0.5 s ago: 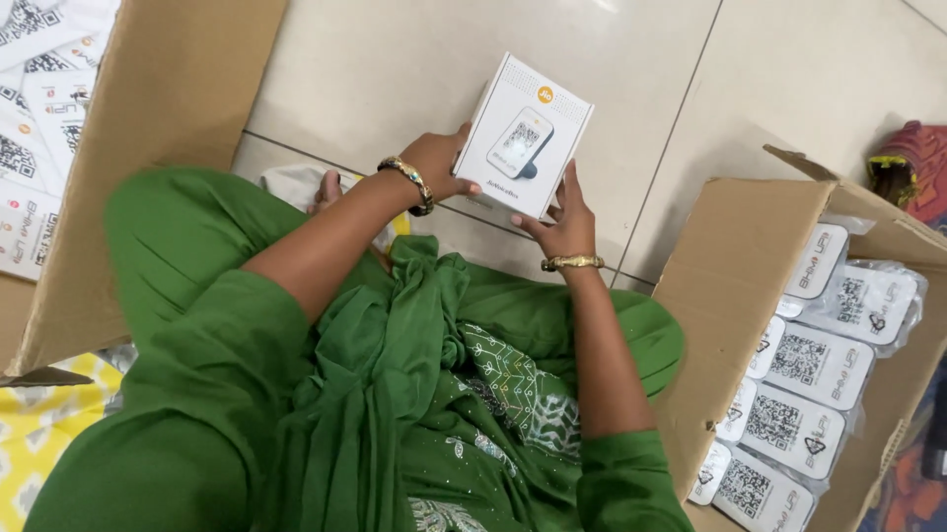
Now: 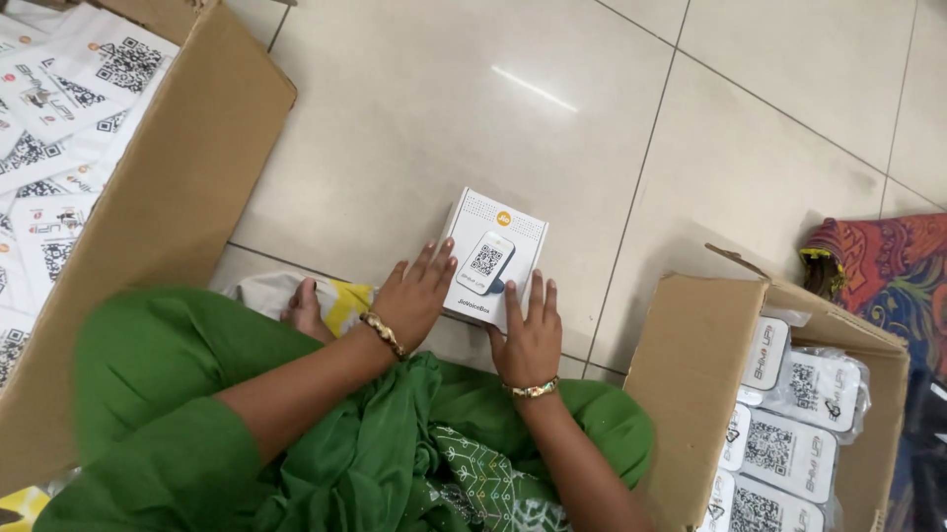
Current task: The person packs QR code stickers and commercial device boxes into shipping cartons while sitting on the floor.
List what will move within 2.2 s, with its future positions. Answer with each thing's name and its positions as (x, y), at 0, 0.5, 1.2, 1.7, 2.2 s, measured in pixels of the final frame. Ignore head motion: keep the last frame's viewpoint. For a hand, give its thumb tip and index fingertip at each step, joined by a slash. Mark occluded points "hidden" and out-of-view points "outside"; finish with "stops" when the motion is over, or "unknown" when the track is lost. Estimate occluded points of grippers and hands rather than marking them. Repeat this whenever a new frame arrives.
white Jio device box: (493, 259) (502, 232) hidden hidden hidden
left hand: (435, 295)/(451, 256) (460, 290)/(468, 264) (475, 131)/(485, 99) outside outside
right hand: (489, 325)/(513, 277) (495, 299)/(486, 278) (529, 196)/(526, 177) (443, 284)/(445, 251) (100, 446)/(59, 401)

